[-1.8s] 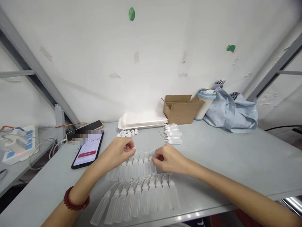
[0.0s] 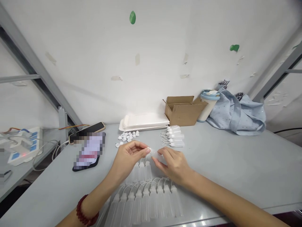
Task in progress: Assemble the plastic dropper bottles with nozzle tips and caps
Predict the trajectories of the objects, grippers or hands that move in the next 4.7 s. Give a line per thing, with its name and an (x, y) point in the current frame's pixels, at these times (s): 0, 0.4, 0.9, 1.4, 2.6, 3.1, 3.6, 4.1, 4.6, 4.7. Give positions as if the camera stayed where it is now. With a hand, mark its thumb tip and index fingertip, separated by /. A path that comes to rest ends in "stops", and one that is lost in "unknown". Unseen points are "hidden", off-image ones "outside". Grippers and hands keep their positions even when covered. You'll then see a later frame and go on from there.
white nozzle tip cap: (149, 149) (147, 153) (149, 155) (151, 154) (153, 152) (150, 154) stops
left hand: (151, 149)/(148, 149) (151, 150)/(146, 152) (151, 152)/(146, 154) (153, 155)/(150, 155) (152, 154)/(148, 166) (151, 151)/(149, 166) (154, 157)/(153, 165) (151, 151)/(152, 167) (151, 150)/(146, 163) (154, 155)/(150, 167)
right hand: (156, 156)/(159, 158) (159, 156)/(156, 155) (158, 157)/(156, 155) (158, 148)/(162, 162) (161, 142)/(167, 158) (157, 153)/(158, 152) (158, 149)/(162, 158) (159, 153)/(157, 152) (160, 150)/(159, 153) (159, 151)/(158, 154)

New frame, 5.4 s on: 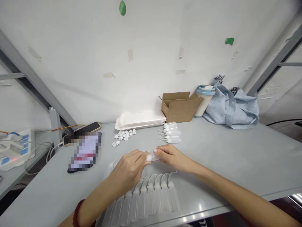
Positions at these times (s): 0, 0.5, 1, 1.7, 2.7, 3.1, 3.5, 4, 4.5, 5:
translucent plastic dropper bottle: (153, 157) (149, 157) (148, 155) (170, 122) stops
translucent plastic dropper bottle: (174, 196) (174, 196) (174, 196) (174, 196) (174, 196) (174, 198) (175, 196) (182, 184) (164, 158) (159, 156)
white nozzle tip cap: (149, 158) (145, 157) (145, 156) (165, 124) (166, 125) (166, 125) (166, 125) (166, 125) hidden hidden
white nozzle tip cap: hidden hidden hidden hidden hidden (120, 143) (121, 142) (123, 142) (146, 156) (147, 152)
left hand: (147, 160)/(149, 165) (149, 159)/(139, 171) (147, 157)/(145, 159) (120, 134)/(121, 132) (118, 142)/(118, 143) (121, 143)/(121, 144) (121, 143)/(122, 143) (125, 143)/(125, 143) (148, 157)/(151, 155) (148, 154)/(150, 154)
right hand: (153, 148)/(164, 160) (151, 152)/(154, 162) (150, 148)/(159, 158) (175, 119)/(173, 116) (175, 173)/(188, 182) (178, 193)/(196, 201) (179, 194)/(195, 200) (181, 183)/(195, 185) (162, 161)/(168, 158) (156, 158)/(159, 156)

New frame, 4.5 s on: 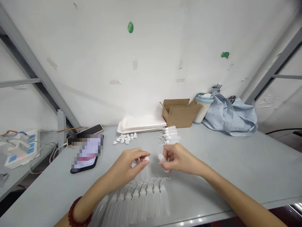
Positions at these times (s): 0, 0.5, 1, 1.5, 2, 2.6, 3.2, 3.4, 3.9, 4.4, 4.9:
translucent plastic dropper bottle: (164, 161) (159, 159) (156, 160) (158, 161) (161, 151) (156, 163) (156, 161) (155, 162) (154, 159) (153, 158) (171, 132)
white nozzle tip cap: (147, 158) (148, 155) (150, 159) (152, 159) (155, 149) (152, 162) (151, 160) (151, 162) (147, 159) (148, 159) (166, 131)
left hand: (148, 160)/(152, 158) (149, 157)/(151, 156) (151, 160)/(153, 161) (148, 161)/(155, 157) (149, 155)/(150, 154) (152, 163)/(151, 171) (151, 161)/(154, 165) (152, 160)/(151, 174) (149, 156)/(144, 172) (149, 161)/(151, 162) (121, 138)/(122, 139)
right hand: (162, 164)/(168, 161) (156, 161)/(159, 159) (157, 162)/(157, 165) (152, 166)/(159, 160) (159, 156)/(162, 153) (158, 162)/(157, 165) (155, 165)/(157, 162) (156, 164)/(156, 164) (157, 163)/(154, 159) (157, 155)/(161, 165) (173, 130)/(172, 130)

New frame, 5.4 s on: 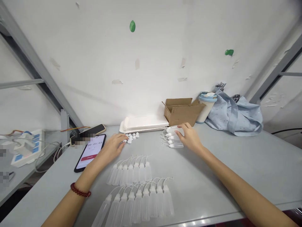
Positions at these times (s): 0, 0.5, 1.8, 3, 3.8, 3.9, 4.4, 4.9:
translucent plastic dropper bottle: (168, 201) (168, 201) (163, 156) (157, 159) (158, 162) (158, 161) (160, 159) (157, 161)
white nozzle tip cap: hidden (131, 143) (151, 157) (151, 158) (152, 162) (152, 160) (151, 157) (151, 161)
left hand: (126, 142)/(130, 141) (130, 145)/(134, 145) (153, 160)/(152, 156) (152, 160)/(155, 160) (155, 157)/(152, 166) (155, 158)/(153, 163) (154, 159)/(153, 155) (155, 155)/(148, 174)
right hand: (177, 130)/(177, 128) (172, 192)/(184, 194) (160, 159)/(166, 162) (157, 163)/(158, 161) (159, 162)/(160, 164) (159, 162)/(161, 164) (159, 160)/(161, 161) (161, 161)/(161, 165)

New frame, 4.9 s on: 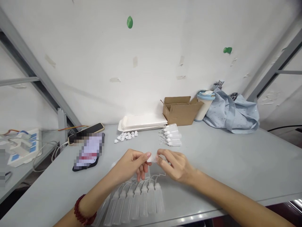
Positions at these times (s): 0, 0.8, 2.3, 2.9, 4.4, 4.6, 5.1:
translucent plastic dropper bottle: (156, 158) (155, 160) (157, 166) (160, 164) (172, 130) (172, 130) (172, 127)
white nozzle tip cap: (150, 158) (150, 160) (153, 167) (153, 163) (167, 132) (166, 132) (166, 129)
left hand: (153, 153)/(147, 171) (153, 163)/(152, 167) (151, 169)/(148, 176) (150, 160)/(149, 175) (119, 145)/(119, 147) (120, 145)/(119, 148) (122, 144)/(122, 145)
right hand: (160, 158)/(159, 163) (162, 158)/(155, 157) (155, 160)/(166, 175) (155, 165)/(157, 171) (172, 133)/(169, 131) (173, 133)/(169, 131) (177, 131)/(173, 133)

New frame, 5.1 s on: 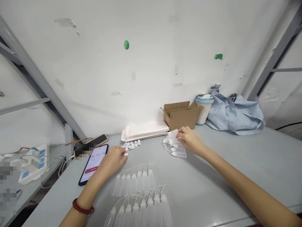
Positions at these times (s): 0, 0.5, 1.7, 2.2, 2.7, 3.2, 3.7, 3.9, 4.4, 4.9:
translucent plastic dropper bottle: (166, 210) (166, 210) (165, 167) (165, 171) (164, 185) (163, 186) (159, 173) (159, 167) (161, 163) (158, 165)
white nozzle tip cap: (126, 154) (138, 154) (157, 166) (158, 167) (157, 173) (156, 176) (152, 169) (151, 167) stops
left hand: (126, 155)/(126, 156) (140, 155)/(138, 154) (159, 171)/(156, 167) (159, 169)/(159, 166) (157, 176)/(160, 173) (158, 180)/(160, 178) (155, 172)/(156, 169) (154, 169)/(154, 167) (152, 164)/(154, 164) (153, 164)/(154, 172)
right hand: (180, 138)/(177, 140) (173, 195)/(184, 202) (163, 168)/(167, 170) (162, 170)/(165, 172) (160, 186)/(161, 191) (158, 185)/(162, 196) (157, 179)/(159, 175) (158, 171)/(160, 171) (160, 165)/(158, 167) (159, 162)/(165, 172)

